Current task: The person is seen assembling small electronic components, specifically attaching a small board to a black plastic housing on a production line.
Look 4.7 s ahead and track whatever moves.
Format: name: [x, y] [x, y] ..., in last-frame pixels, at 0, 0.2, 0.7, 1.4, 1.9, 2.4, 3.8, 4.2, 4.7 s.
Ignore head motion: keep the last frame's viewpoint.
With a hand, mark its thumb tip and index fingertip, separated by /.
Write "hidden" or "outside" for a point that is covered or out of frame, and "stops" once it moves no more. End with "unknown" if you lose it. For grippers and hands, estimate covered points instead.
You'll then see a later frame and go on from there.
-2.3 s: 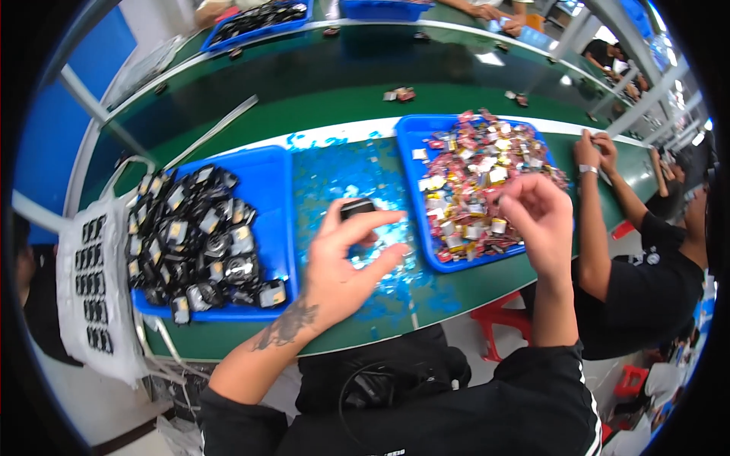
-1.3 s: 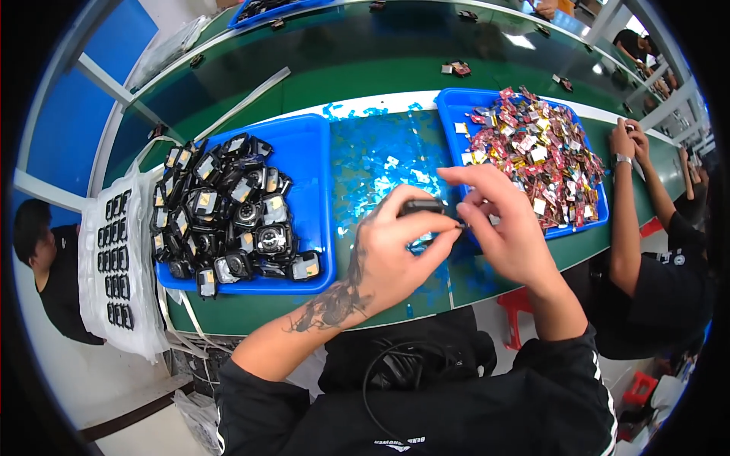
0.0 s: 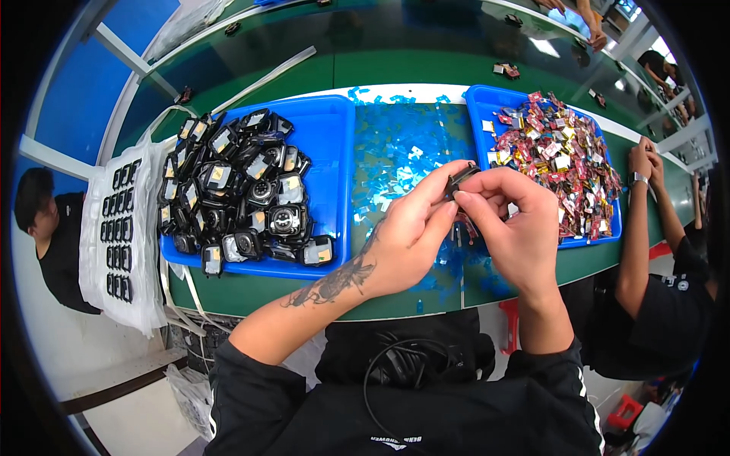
black plastic watch housing: [461, 179] [465, 183] [449, 163] [464, 196] [474, 200] [469, 196] hidden [490, 51] [490, 51]
small red circuit board with battery: [463, 226] [464, 225] [464, 199] [480, 221] [477, 210] [474, 210] hidden [489, 51] [489, 51]
left hand: [451, 207]/[462, 166] [451, 210]/[465, 172] [439, 178]/[442, 131] [452, 226]/[471, 208] [466, 234]/[472, 214] [466, 226]/[463, 162] unknown
right hand: [465, 195]/[469, 191] [467, 202]/[473, 195] [462, 236]/[487, 198] [492, 215]/[492, 211] [484, 211]/[503, 186] [479, 213]/[501, 184] [376, 57]/[380, 50] [266, 201]/[251, 163] [353, 171]/[355, 156]

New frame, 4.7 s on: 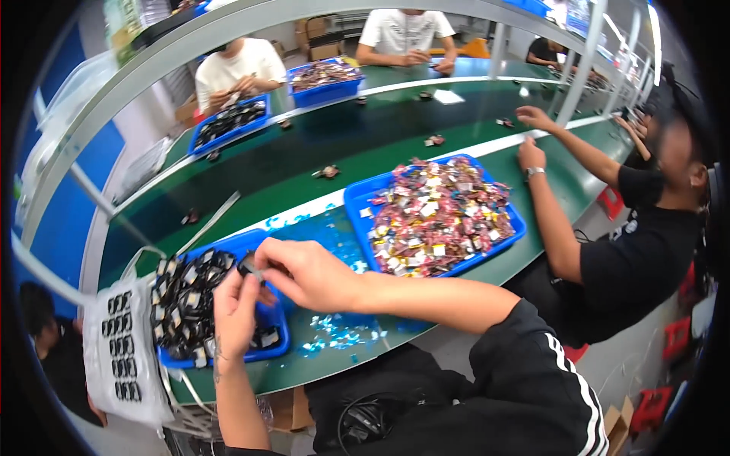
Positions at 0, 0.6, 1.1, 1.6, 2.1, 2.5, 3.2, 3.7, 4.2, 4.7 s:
black plastic watch housing: [251, 269] [331, 257] [323, 254] [320, 261] [326, 262] [336, 256] [351, 261] [345, 263] [348, 276] [353, 275]
small red circuit board with battery: hidden hidden [423, 241] [349, 259] [370, 272] [353, 280] [359, 290] [364, 290] [370, 285] [370, 277]
left hand: [251, 274]/[255, 257] [330, 258]/[340, 254] [346, 266]/[352, 251] [345, 271]/[344, 267] [338, 266]/[343, 248] [338, 276]/[335, 240] [346, 281]/[349, 248] [344, 288]/[357, 267] [355, 295]/[358, 285] [358, 291]/[358, 257]
right hand: [269, 273]/[267, 265] [517, 192]/[520, 190] [417, 244]/[422, 239] [355, 264]/[354, 260] [368, 252]/[361, 246] [349, 266]/[343, 257] [360, 268]/[367, 260] [368, 293]/[366, 281] [371, 276]/[373, 277] [366, 283]/[378, 267]

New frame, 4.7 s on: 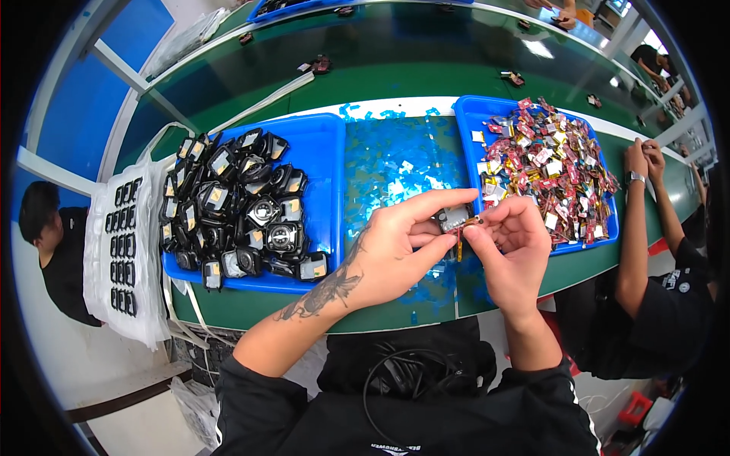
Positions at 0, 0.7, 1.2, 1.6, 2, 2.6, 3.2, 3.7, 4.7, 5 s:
black plastic watch housing: [454, 217] [449, 144] [432, 71] [449, 65] stops
small red circuit board with battery: [468, 223] [457, 156] [430, 73] [451, 68] stops
black plastic watch housing: hidden hidden hidden [255, 142] [357, 154] [411, 191] [421, 203] [406, 183] [433, 199] [437, 210]
small red circuit board with battery: hidden hidden hidden hidden hidden hidden [522, 155] [536, 177] [476, 227] [476, 236]
left hand: [454, 240]/[467, 194] [450, 213]/[412, 137] [472, 266]/[517, 275] [470, 280]/[503, 315] [345, 181]/[323, 144] [412, 181]/[419, 175] [424, 194]/[419, 187] [433, 198]/[432, 156] [465, 239]/[459, 226] [458, 240]/[458, 226]
right hand: [465, 231]/[487, 216] [463, 155]/[461, 114] [427, 72]/[437, 63] [277, 148]/[271, 137] [398, 187]/[386, 164] [520, 126]/[522, 124] [527, 158]/[532, 148] [548, 174]/[540, 165] [488, 220]/[486, 221] [480, 231]/[482, 237]

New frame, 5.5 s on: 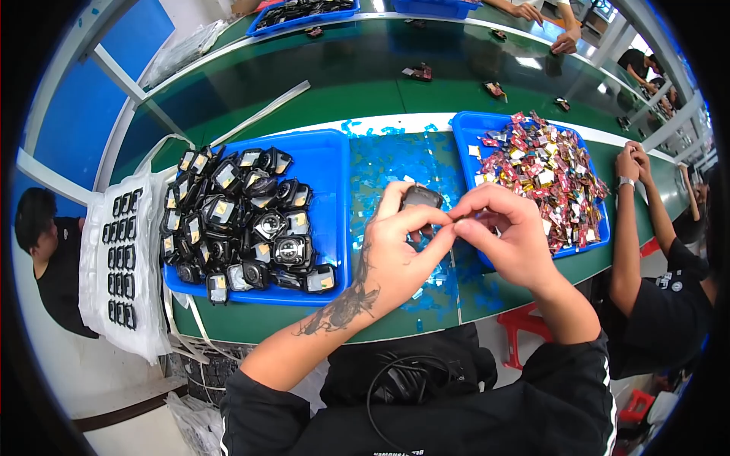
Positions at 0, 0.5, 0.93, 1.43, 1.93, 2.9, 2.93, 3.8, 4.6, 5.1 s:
black plastic watch housing: [422, 201] [447, 220] [450, 198] [460, 202] [461, 200] [464, 217] [463, 220] [467, 218] [417, 123] [427, 106]
small red circuit board with battery: [459, 221] [462, 236] [467, 229] [464, 231] [465, 233] [479, 238] [477, 239] [469, 231] [413, 133] [424, 111]
left hand: [447, 232]/[446, 218] [437, 236]/[437, 185] [434, 212]/[439, 184] [444, 223]/[449, 188] [445, 226]/[451, 189] [448, 244]/[464, 220] [450, 245]/[462, 225] [454, 237]/[461, 191] [451, 223]/[394, 157] [480, 288]/[518, 299]
right hand: [466, 221]/[459, 212] [455, 240]/[455, 230] [458, 236]/[455, 225] [462, 225]/[464, 214] [459, 221]/[463, 214] [482, 231]/[483, 230] [481, 233]/[483, 232] [468, 236]/[487, 230] [438, 122]/[438, 89] [383, 85]/[379, 77]

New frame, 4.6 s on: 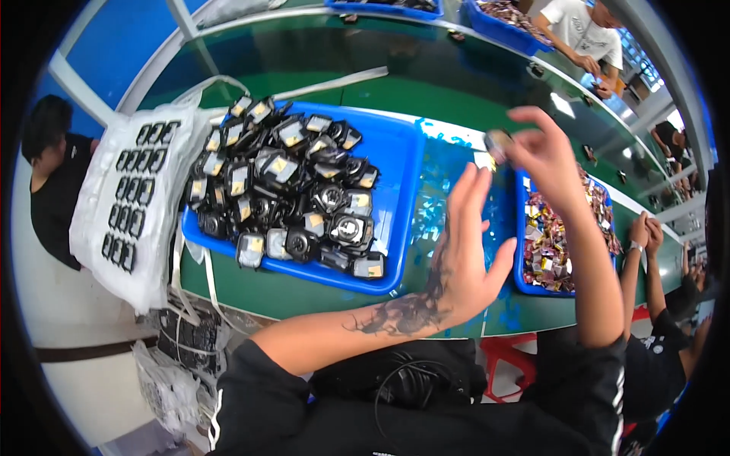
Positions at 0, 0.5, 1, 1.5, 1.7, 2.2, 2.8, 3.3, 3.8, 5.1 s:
black plastic watch housing: [498, 146] [543, 150] [586, 157] stops
small red circuit board with battery: [495, 154] [540, 154] [583, 156] stops
black plastic watch housing: hidden hidden hidden [468, 201] [479, 213] [473, 218] [468, 218] [487, 233] [485, 232] [502, 224]
small red circuit board with battery: hidden hidden hidden hidden hidden [576, 217] [522, 274] [515, 259] [512, 255] [502, 254]
left hand: [505, 242]/[482, 170] [515, 304]/[553, 316] [498, 291]/[514, 278] [474, 202]/[477, 201] [486, 214]/[490, 210] [484, 223]/[483, 216] [479, 220]/[488, 199] [500, 263]/[504, 254] [499, 257]/[504, 250] [498, 236]/[506, 204]
right hand: [506, 149]/[511, 120] [458, 99]/[455, 90] [370, 163]/[389, 163] [548, 171]/[548, 173] [556, 217]/[557, 210] [581, 209]/[582, 210] [541, 248]/[541, 236] [524, 253]/[519, 255] [515, 230]/[508, 223] [510, 244]/[514, 227]

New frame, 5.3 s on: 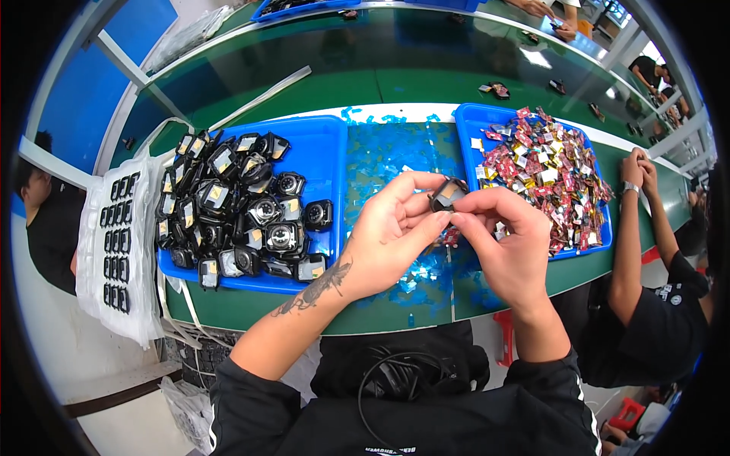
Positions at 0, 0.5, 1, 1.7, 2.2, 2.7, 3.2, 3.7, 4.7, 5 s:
black plastic watch housing: [449, 195] [458, 193] [461, 205] [453, 201] [452, 203] [459, 208] [446, 208] [420, 86] [450, 78] [450, 78]
small red circuit board with battery: [451, 236] [455, 233] [455, 243] [468, 235] [468, 227] [466, 223] [452, 226] [421, 91] [451, 82] [451, 82]
left hand: [442, 215]/[445, 171] [443, 220]/[453, 182] [445, 222]/[458, 191] [441, 232]/[454, 216] [445, 230]/[455, 215] [450, 233]/[464, 187] [444, 228]/[432, 174] [469, 275]/[493, 270] [373, 174]/[402, 158] [386, 177]/[420, 183]
right hand: [458, 217]/[459, 205] [459, 214]/[462, 203] [466, 217]/[484, 217] [481, 231]/[482, 224] [465, 236]/[481, 214] [469, 226]/[491, 219] [457, 222]/[472, 186] [426, 90]/[434, 73] [419, 210]/[415, 196] [503, 152]/[502, 143]

